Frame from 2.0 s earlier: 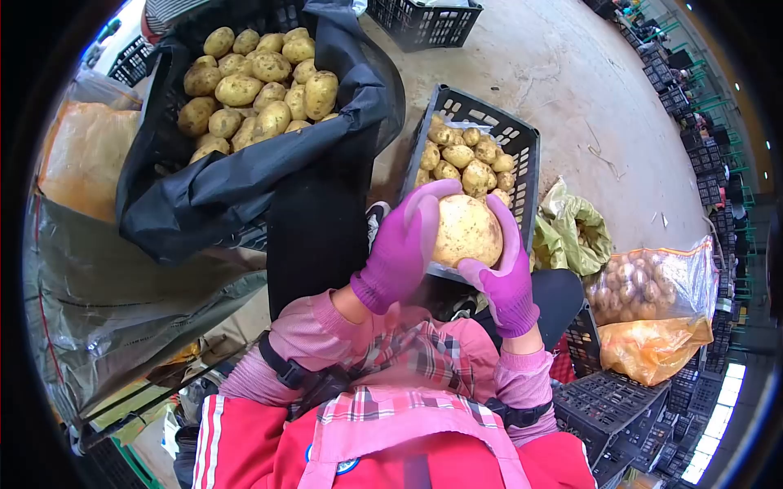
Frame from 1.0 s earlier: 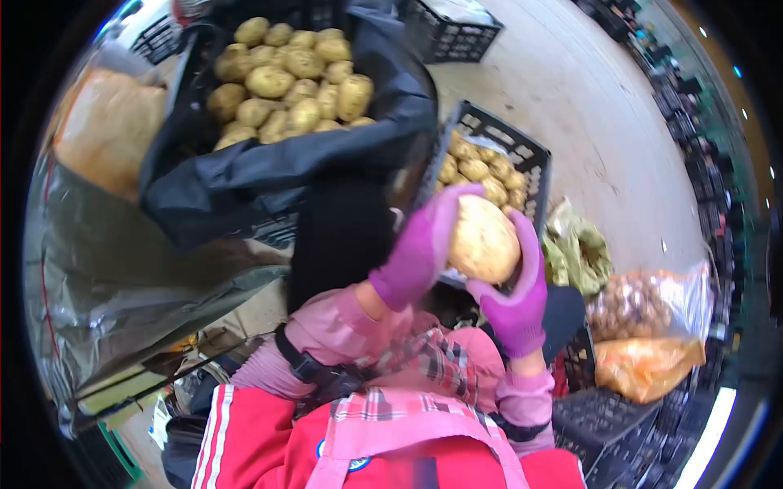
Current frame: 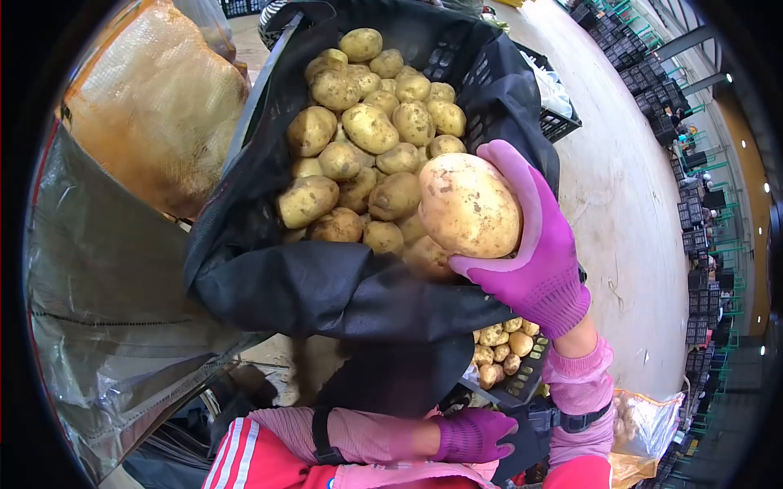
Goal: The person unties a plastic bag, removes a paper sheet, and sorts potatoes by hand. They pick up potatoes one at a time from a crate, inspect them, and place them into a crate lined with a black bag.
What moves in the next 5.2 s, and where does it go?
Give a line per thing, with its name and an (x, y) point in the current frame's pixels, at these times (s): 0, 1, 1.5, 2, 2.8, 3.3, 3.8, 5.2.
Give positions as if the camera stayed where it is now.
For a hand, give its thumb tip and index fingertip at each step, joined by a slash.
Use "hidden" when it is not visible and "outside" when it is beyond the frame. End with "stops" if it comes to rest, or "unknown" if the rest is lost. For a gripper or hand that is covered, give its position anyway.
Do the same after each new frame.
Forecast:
large round pale potato: (469, 205) (542, 401) (537, 418) (526, 424) (510, 433) (521, 418) (550, 398) hidden
left hand: (510, 450)/(513, 427) (542, 392)/(545, 350) (545, 398)/(552, 380) (502, 400)/(523, 379) (531, 413)/(535, 407) (527, 390)/(527, 377) (517, 381)/(515, 376) (541, 388)/(527, 355)
right hand: (463, 254)/(496, 147) (517, 427)/(578, 385) (515, 439)/(569, 410) (516, 434)/(541, 411) (549, 370)/(541, 365) (544, 435)/(537, 395) (563, 390)/(560, 390) (570, 406)/(575, 356)

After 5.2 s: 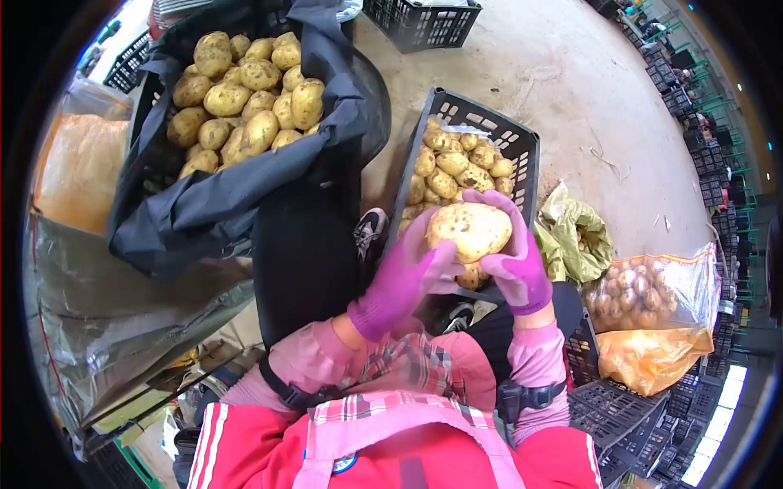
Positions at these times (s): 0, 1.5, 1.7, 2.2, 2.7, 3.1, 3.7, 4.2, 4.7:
oval potato with dirt patches: (470, 231) (471, 256) (471, 258) (470, 227) (273, 122) stops
yellow potato with dark spot: hidden hidden hidden hidden hidden hidden (454, 209) (451, 244) (457, 258)
left hand: (451, 244)/(435, 216) (437, 255)/(451, 237) (440, 252)/(454, 226) (401, 227)/(421, 222) (405, 241)/(411, 221) (425, 243)/(435, 234) (428, 248)/(422, 224) (447, 263)/(433, 223) (442, 258)/(430, 214)
right hand: (493, 253)/(487, 191) (461, 299)/(497, 242) (455, 299)/(499, 238) (424, 264)/(476, 201) (425, 88)/(436, 61) (436, 222)/(453, 211) (447, 210)/(459, 189) (479, 241)/(478, 212) (468, 283)/(492, 218)

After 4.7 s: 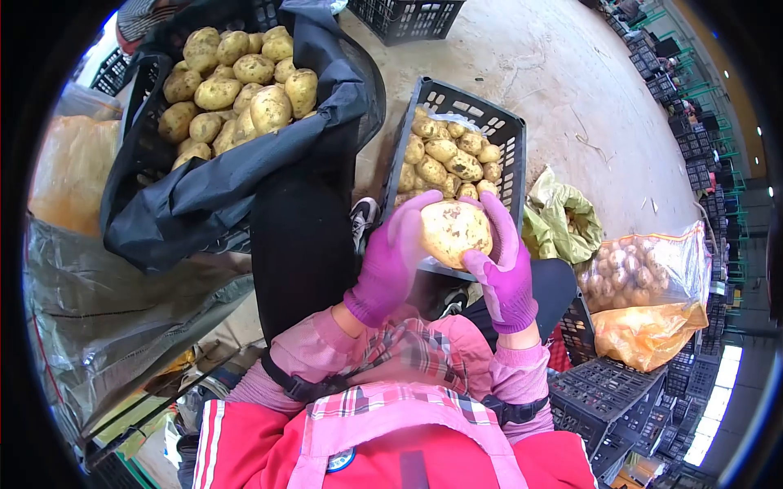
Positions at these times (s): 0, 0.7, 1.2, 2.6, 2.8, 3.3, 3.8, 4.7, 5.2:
yellow potato with dark spot: (455, 233) (445, 225) (420, 225) (308, 105) stops
speckled yellow potato: hidden hidden hidden hidden (448, 150) (445, 212) (441, 234) (433, 201) hidden
left hand: (441, 234)/(427, 193) (409, 210)/(425, 191) (376, 200)/(404, 191) (442, 235)/(445, 225) (446, 236)/(444, 230) (423, 209)/(436, 192) (426, 215)/(433, 192) (387, 204)/(396, 184) (412, 227)/(416, 211)
right hand: (469, 254)/(486, 194) (439, 250)/(466, 199) (408, 258)/(432, 197) (429, 155)/(443, 139) (437, 151)/(450, 147) (452, 245)/(462, 181) (465, 256)/(472, 208) (440, 233)/(460, 178) (315, 55)/(332, 12)

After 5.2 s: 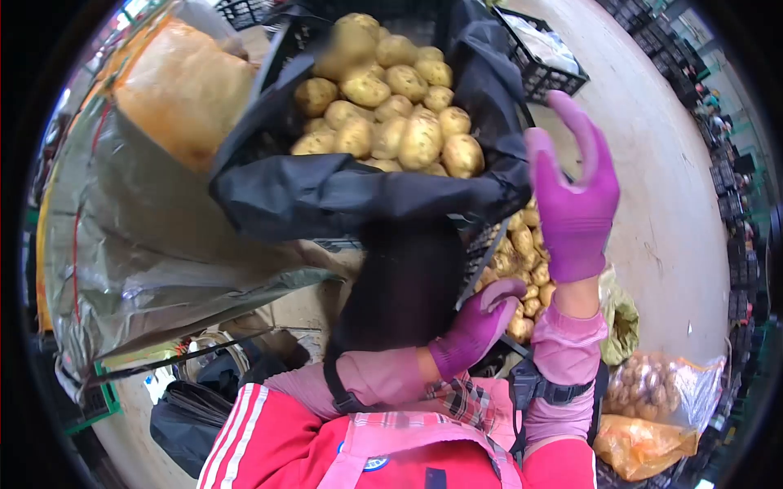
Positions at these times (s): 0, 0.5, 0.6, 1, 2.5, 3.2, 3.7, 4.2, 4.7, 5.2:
large speckled yellow potato: hidden hidden hidden (562, 282) (568, 291) (589, 301) (590, 308) (426, 52) (388, 104) (388, 104)
crate lined with black bag: (377, 120) (377, 120) (377, 120) (377, 120) (377, 120) (377, 120) (377, 120) (377, 120) (387, 108) (396, 96)
left hand: (516, 303)/(522, 289) (528, 313)/(532, 303) (527, 308)/(530, 299) (534, 299)/(530, 289) (576, 258)/(592, 265) (582, 280)/(586, 249) (585, 321)/(609, 277) (462, 86)/(461, 45) (286, 104)/(276, 68) (251, 120)/(256, 102)
right hand: (533, 139)/(557, 105) (513, 238)/(533, 223) (511, 238)/(532, 223) (568, 286)/(575, 255) (597, 293)/(596, 271) (569, 325)/(609, 290) (576, 314)/(621, 292) (605, 327)/(606, 308) (581, 300)/(582, 287) (504, 224)/(519, 205)

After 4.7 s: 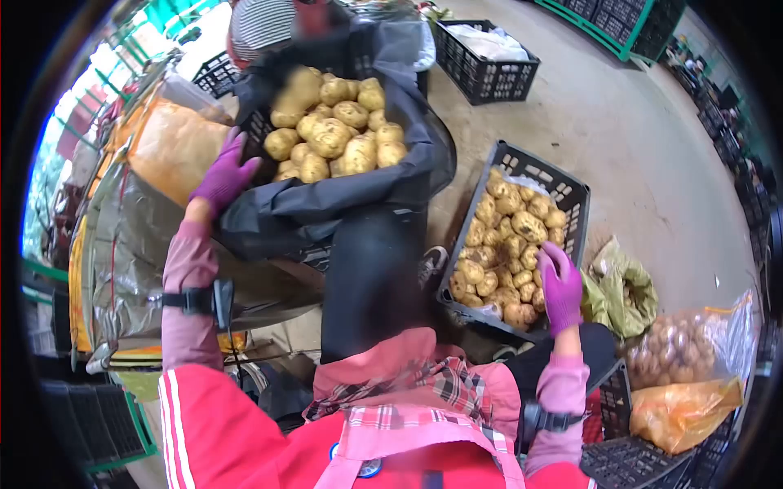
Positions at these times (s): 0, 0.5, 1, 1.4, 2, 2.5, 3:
long pale potato: hidden hidden (512, 228) (516, 251) (475, 298) (482, 269) (476, 276)
left hand: (253, 156)/(241, 131) (231, 172)/(233, 158) (224, 192)/(220, 176) (411, 253)/(421, 199) (465, 263)/(496, 272) (461, 253)/(476, 235) (481, 279)/(482, 221)
right hand: (544, 259)/(545, 247) (473, 216)/(485, 195) (510, 234)/(524, 217) (543, 275)/(543, 231) (496, 255)/(497, 235) (470, 294)/(498, 253) (478, 285)/(510, 241)

